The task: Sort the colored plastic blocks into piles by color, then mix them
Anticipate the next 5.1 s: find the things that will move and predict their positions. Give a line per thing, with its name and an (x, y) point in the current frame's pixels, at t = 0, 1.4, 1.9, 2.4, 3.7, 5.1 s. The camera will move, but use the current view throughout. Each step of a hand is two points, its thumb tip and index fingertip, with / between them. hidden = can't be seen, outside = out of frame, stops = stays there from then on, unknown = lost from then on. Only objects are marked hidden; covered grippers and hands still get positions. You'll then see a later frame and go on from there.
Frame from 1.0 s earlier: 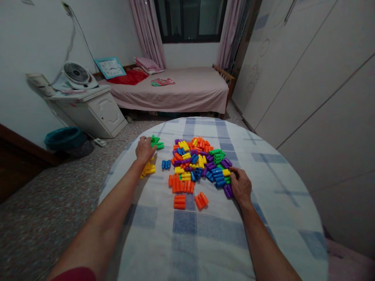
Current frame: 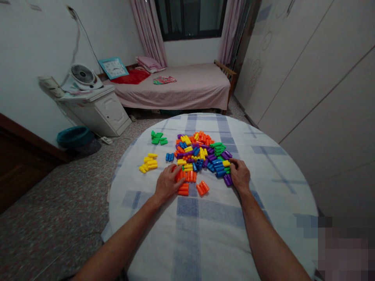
bunch of orange blocks: (185, 180) (197, 188) (175, 191) (146, 189) (154, 185) (154, 185)
purple plastic block: (227, 155) (227, 155) (227, 155) (227, 155) (227, 155) (253, 153)
left hand: (183, 177)/(183, 167) (203, 203)/(203, 180) (180, 194)/(182, 185) (180, 181)/(178, 175) (189, 158)/(192, 157) (189, 158)/(192, 157)
right hand: (233, 164)/(229, 159) (233, 164)/(229, 159) (233, 164)/(229, 159) (232, 164)/(229, 160) (237, 162)/(236, 159) (252, 154)/(251, 150)

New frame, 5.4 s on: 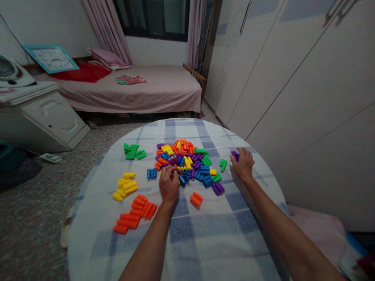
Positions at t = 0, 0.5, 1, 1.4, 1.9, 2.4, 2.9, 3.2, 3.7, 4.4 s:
purple plastic block: (236, 155) (226, 148) stops
purple plastic block: (218, 188) (221, 188) (237, 163) (233, 161) (226, 157) stops
purple plastic block: hidden hidden hidden (199, 157) (197, 155) (236, 153) (234, 154) stops
joined blue and yellow blocks: (208, 172) (208, 172) (208, 172) (208, 172) (208, 172) (208, 172) (208, 172) (205, 172) (211, 181) (231, 165)
right hand: (231, 158)/(234, 151) (221, 191)/(220, 185) (233, 165)/(238, 158) (214, 154)/(213, 151) (200, 156)/(197, 153) (238, 155)/(240, 150) (219, 159)/(220, 152) (202, 174)/(200, 166) (211, 178)/(208, 173) (228, 168)/(228, 162)

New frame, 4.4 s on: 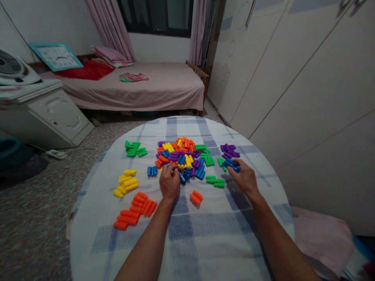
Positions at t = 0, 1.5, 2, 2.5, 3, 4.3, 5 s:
purple plastic block: (228, 148) (228, 148) (219, 141) stops
purple plastic block: (227, 155) (227, 155) (219, 147) stops
purple plastic block: (235, 154) (232, 152) (232, 149) (233, 146) stops
joined blue and yellow blocks: (232, 165) (245, 177) (245, 177) (245, 177) (245, 177) (245, 177) (246, 173)
purple plastic block: (195, 167) (195, 167) (195, 167) (194, 171) (193, 169) (229, 149) (229, 149)
right hand: (229, 167)/(230, 162) (224, 159)/(231, 148) (219, 151)/(222, 144) (192, 176)/(192, 162) (191, 174)/(190, 168) (243, 153)/(243, 151) (236, 164)/(238, 158)

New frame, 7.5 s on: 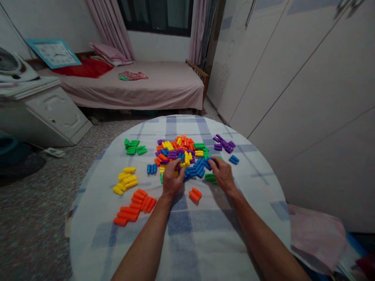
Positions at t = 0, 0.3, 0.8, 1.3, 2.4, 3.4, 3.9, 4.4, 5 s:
joined blue and yellow blocks: (208, 164) (237, 168) (238, 169) (238, 169) (238, 169) (238, 169) (238, 169) (238, 169) hidden
bunch of blue blocks: (195, 169) (195, 169) (195, 169) (195, 169) (185, 169) (187, 174) (218, 157) (243, 163) (237, 160)
left hand: (182, 168)/(181, 159) (175, 166)/(176, 160) (174, 166)/(177, 160) (174, 167)/(178, 161) (181, 166)/(177, 164) (180, 165)/(184, 160) (174, 163)/(179, 160) (166, 163)/(172, 161) (166, 163)/(173, 161)
right hand: (209, 161)/(207, 160) (239, 162)/(238, 162) (208, 166)/(198, 158) (203, 167)/(195, 161) (196, 165)/(191, 161) (188, 172)/(186, 170) (219, 157)/(218, 154) (246, 161)/(244, 160) (234, 161)/(235, 156)

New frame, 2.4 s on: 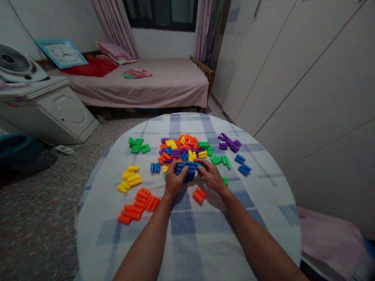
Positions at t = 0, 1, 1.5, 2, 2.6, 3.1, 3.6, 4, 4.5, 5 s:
bunch of blue blocks: (189, 169) (191, 175) (224, 156) (250, 163) (243, 160) (251, 165) stops
small bunch of blue blocks: hidden hidden (191, 173) (191, 173) (191, 173) (190, 175) (220, 164) (262, 163) stops
left hand: (185, 165)/(181, 163) (184, 164)/(188, 160) (177, 162)/(183, 159) (170, 162)/(176, 160) (169, 162)/(176, 160) (169, 162)/(176, 160) (170, 161)/(177, 161) (170, 162)/(177, 161) (176, 165)/(182, 164) (233, 201)/(225, 201)
right hand: (200, 164)/(196, 160) (192, 172)/(190, 169) (225, 156)/(224, 154) (253, 161)/(251, 160) (240, 161)/(241, 156) (186, 184)/(186, 167) (219, 167)/(218, 162) (260, 162)/(261, 158) (244, 165)/(244, 156) outside

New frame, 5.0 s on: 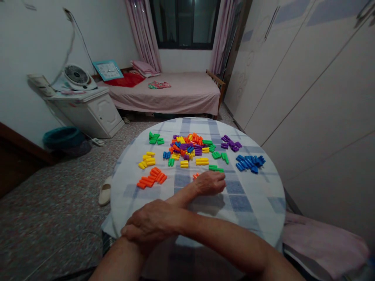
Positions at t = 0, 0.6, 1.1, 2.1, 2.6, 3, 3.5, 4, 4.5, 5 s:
bunch of yellow blocks: (184, 164) (184, 164) (184, 164) (185, 163) (179, 156) (180, 155) (180, 154) (137, 154) (140, 154) (142, 154)
left hand: (224, 184)/(218, 185) (222, 191)/(219, 192) (193, 174)/(195, 178) (185, 166)/(183, 163) (180, 158)/(175, 155) (180, 159)/(178, 152) (177, 157)/(178, 148) (139, 156)/(136, 152) (154, 151)/(155, 149) (175, 152)/(177, 147)
right hand: (124, 239)/(127, 235) (140, 242)/(138, 240) (185, 180)/(182, 182) (213, 159)/(210, 159) stops

